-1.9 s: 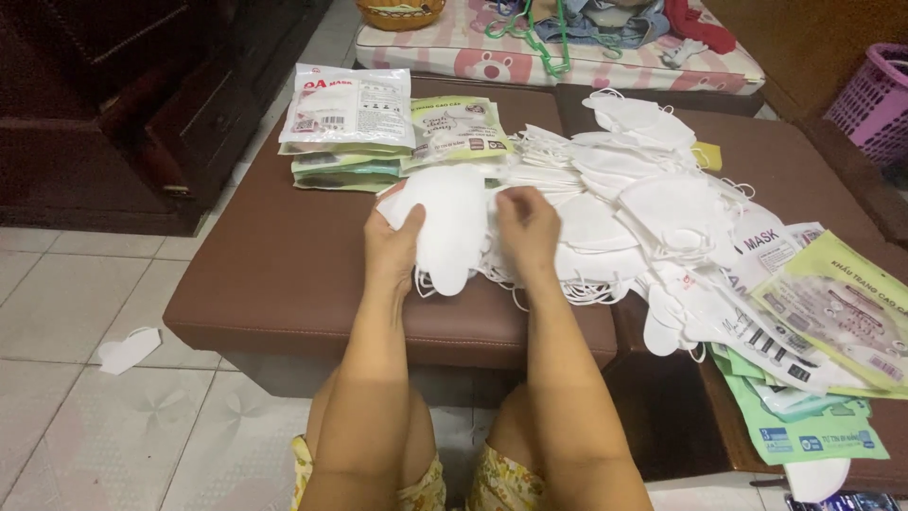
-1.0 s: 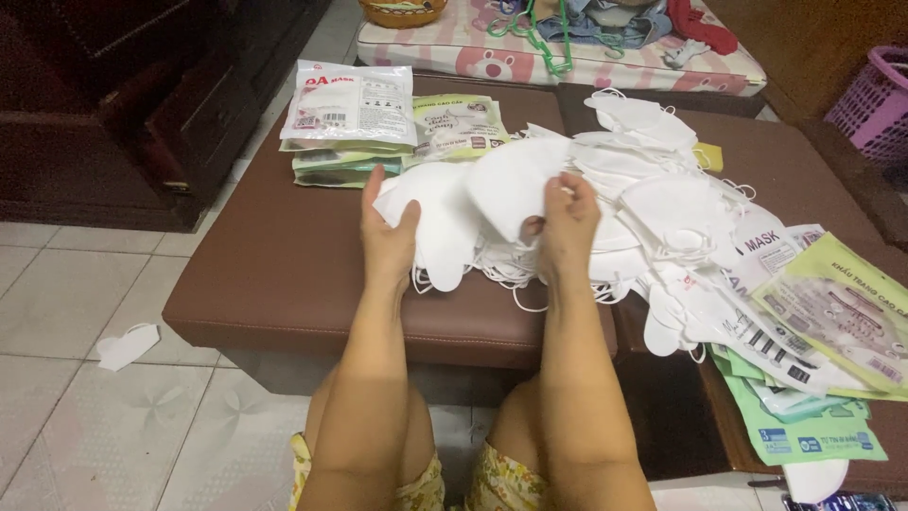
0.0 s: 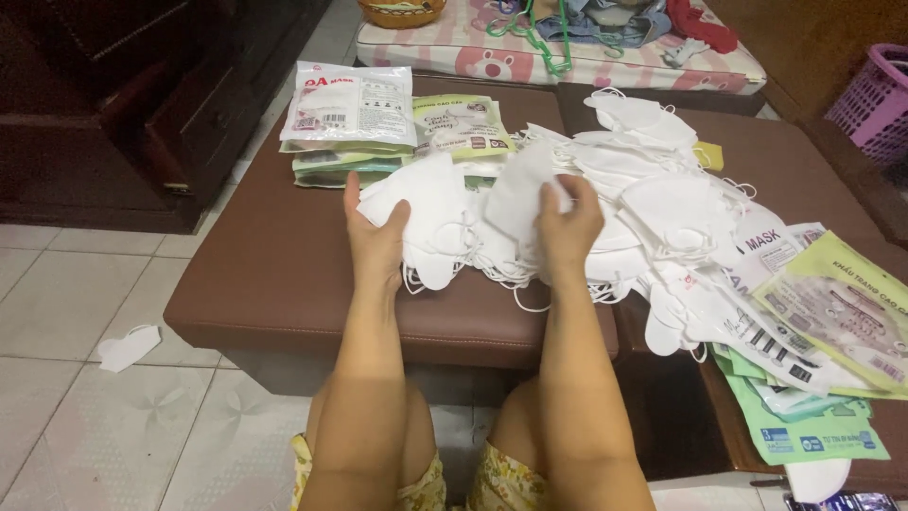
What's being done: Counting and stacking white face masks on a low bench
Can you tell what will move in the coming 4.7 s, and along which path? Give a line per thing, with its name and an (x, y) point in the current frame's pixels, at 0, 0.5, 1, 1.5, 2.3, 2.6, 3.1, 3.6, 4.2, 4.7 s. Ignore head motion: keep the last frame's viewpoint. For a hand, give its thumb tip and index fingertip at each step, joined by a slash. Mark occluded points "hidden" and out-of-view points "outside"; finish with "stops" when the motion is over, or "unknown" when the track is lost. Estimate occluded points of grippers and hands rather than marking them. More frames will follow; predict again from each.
stack of white face masks: (427, 216) (444, 231) (447, 252) (430, 233) (438, 218) (430, 223) (460, 192) (426, 225) (428, 226) (436, 232)
single white face mask: (522, 196) (448, 204) hidden hidden hidden hidden hidden hidden hidden hidden
single white face mask: hidden hidden hidden hidden hidden hidden hidden hidden (519, 205) (439, 213)
left hand: (415, 202)/(353, 172) (435, 207)/(374, 176) (409, 199)/(412, 196) (436, 273)/(408, 226) (454, 259)/(413, 183) (455, 263)/(409, 178) (353, 178)/(325, 171) (414, 222)/(382, 186) (420, 218)/(370, 166) (385, 185)/(380, 173)
right hand: (545, 188)/(557, 178) (490, 197)/(489, 194) (458, 240)/(464, 207) (437, 273)/(452, 214) (433, 248)/(464, 182) (425, 263)/(447, 193) (457, 214)/(473, 187) (460, 218)/(460, 184) (536, 196)/(554, 184) (471, 207)/(478, 209)

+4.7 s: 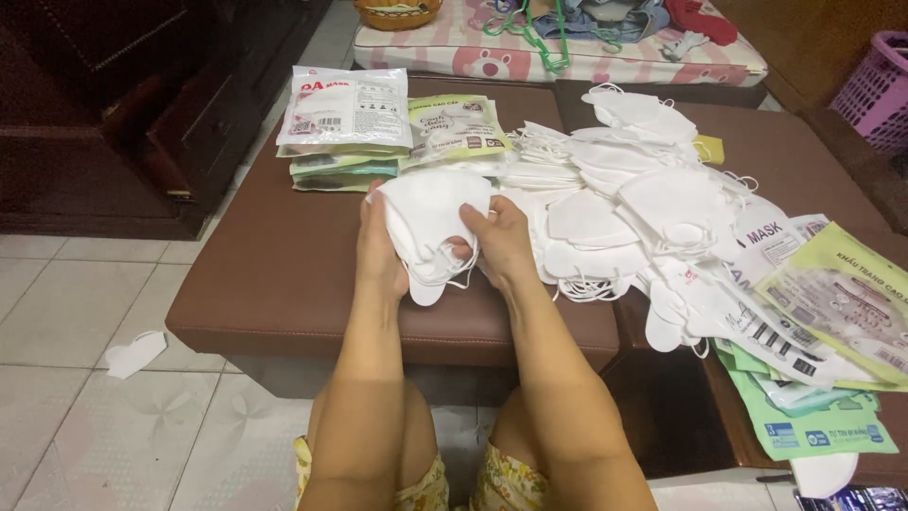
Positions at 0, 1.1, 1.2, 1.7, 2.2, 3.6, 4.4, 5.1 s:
stack of white face masks: (430, 231) (416, 225) (418, 225) (431, 237) (413, 222) (433, 243) (429, 225) (421, 230)
single white face mask: hidden (507, 189) (502, 171) (435, 206) hidden hidden hidden hidden
single white face mask: hidden hidden hidden hidden (490, 225) (436, 225) hidden hidden
left hand: (377, 186)/(373, 174) (397, 207)/(352, 168) (398, 207)/(355, 168) (399, 196)/(378, 172) (397, 204)/(343, 177) (421, 203)/(377, 187) (365, 202)/(369, 187) (430, 261)/(395, 200)
right hand: (465, 206)/(472, 207) (531, 193)/(548, 177) (533, 184)/(550, 172) (465, 208)/(479, 200) (505, 225)/(525, 198) (484, 210)/(482, 202) (445, 249)/(447, 232) (436, 262)/(438, 240)

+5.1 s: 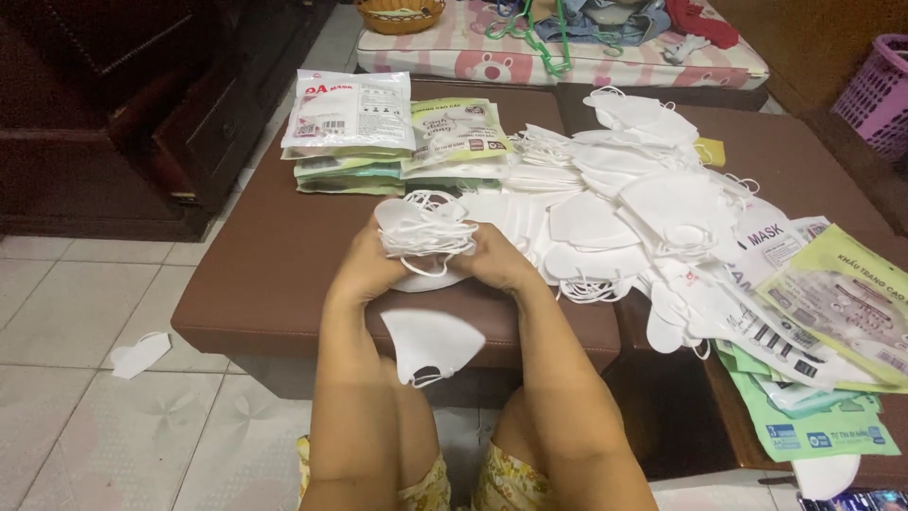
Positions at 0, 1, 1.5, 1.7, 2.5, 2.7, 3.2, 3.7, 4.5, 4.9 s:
stack of white face masks: (424, 231) (440, 244) (445, 239) (433, 224) (443, 217) stops
left hand: (433, 262)/(400, 202) (424, 280)/(412, 228) (449, 266)/(438, 228) (434, 222)/(413, 205) (427, 201)/(440, 196) stops
right hand: (440, 263)/(442, 241) (443, 274)/(452, 212) (442, 267)/(466, 197) (470, 244)/(500, 177) (491, 225)/(509, 194) (490, 224)/(507, 191) (493, 220)/(488, 210) (490, 224)/(490, 212) (491, 226)/(499, 208) (481, 230)/(488, 212)

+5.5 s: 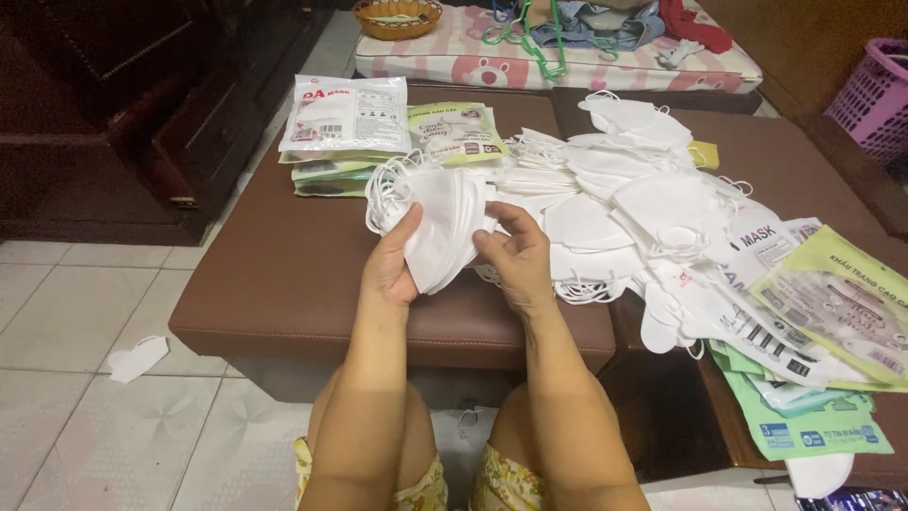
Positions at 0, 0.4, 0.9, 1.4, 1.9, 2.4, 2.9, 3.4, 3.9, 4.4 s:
right hand: (478, 233)/(489, 209) (453, 270)/(476, 208) (472, 241)/(485, 210) (477, 238)/(489, 205) (476, 236)/(500, 198) (478, 231)/(498, 201) (473, 237)/(481, 214) (471, 248)/(486, 214) (476, 234)/(480, 215) (476, 234)/(510, 182)

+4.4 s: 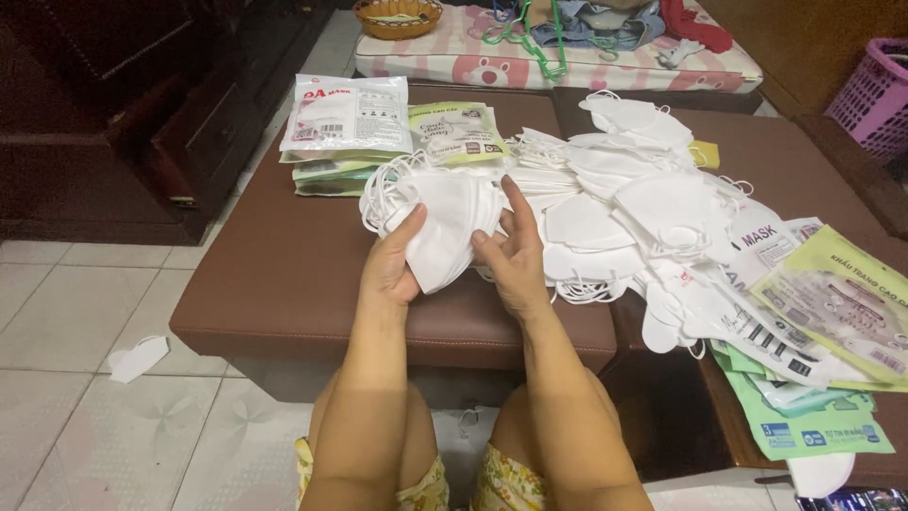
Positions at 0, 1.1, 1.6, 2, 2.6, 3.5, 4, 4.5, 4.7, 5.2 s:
stack of white face masks: (437, 221) (418, 225) (434, 241) (421, 229) (481, 216) (462, 235) (375, 245) (369, 239) (359, 247) (486, 196)
yellow-green mask pouch: (836, 301) (836, 301) (836, 301) (836, 301) (836, 301) (836, 301) (751, 260) (724, 258) (762, 217) (388, 217)
left hand: (430, 210)/(426, 199) (425, 219)/(403, 204) (426, 276)/(420, 249) (422, 257)/(413, 230) (367, 200)/(374, 229) (598, 299)/(614, 291) (665, 255)/(678, 262) (649, 259)/(651, 269) (657, 205)/(671, 202) (315, 232)/(319, 221)
right hand: (477, 234)/(510, 181) (459, 255)/(502, 192) (449, 276)/(468, 204) (450, 247)/(500, 196) (501, 222)/(524, 207) (517, 260)/(511, 225) (394, 250)/(401, 212) (392, 246)/(397, 208) (390, 248)/(398, 215) (468, 216)/(501, 194)

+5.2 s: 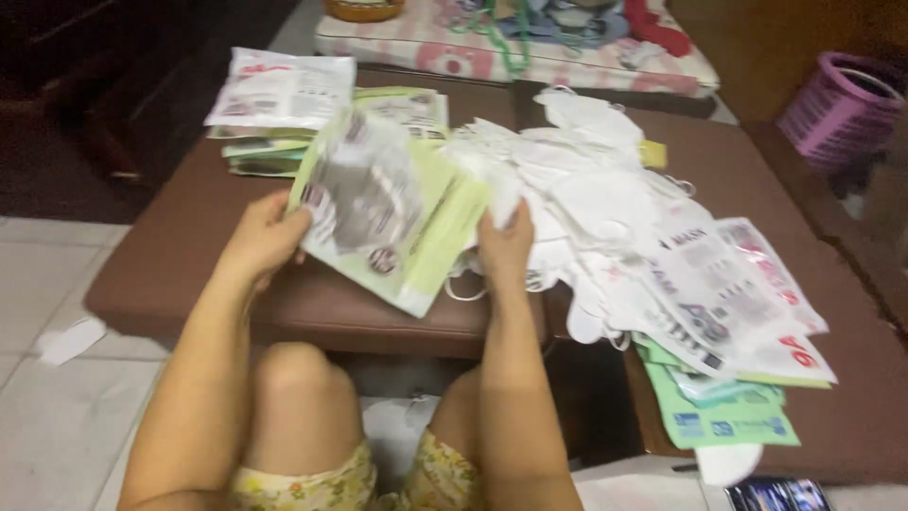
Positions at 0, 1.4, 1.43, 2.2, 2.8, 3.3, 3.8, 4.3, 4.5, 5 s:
stack of white face masks: (485, 192) (498, 207) (491, 209) (433, 322) (428, 343) (427, 251) (417, 255) (394, 268) (418, 307) (426, 306)
yellow-green mask pouch: (386, 206) (350, 255) (350, 255) (342, 242) (378, 249) (331, 228) (365, 227) (404, 268) (418, 297) (437, 289)
left hand: (313, 216)/(318, 205) (408, 281)/(407, 267) (406, 280)/(407, 266) (384, 259)/(384, 246) (346, 247)/(349, 235) (363, 238)/(365, 229) (417, 262)/(424, 238) (481, 320)/(487, 291) (463, 280)/(437, 237) (412, 229)/(417, 234)
right hand: (467, 211)/(500, 191) (526, 215)/(544, 196) (522, 218)/(539, 197) (458, 302)/(439, 257) (444, 322)/(410, 282) (450, 253)/(459, 220) (432, 255)/(442, 225) (441, 266)/(449, 244) (451, 267)/(457, 248) (491, 232)/(497, 222)

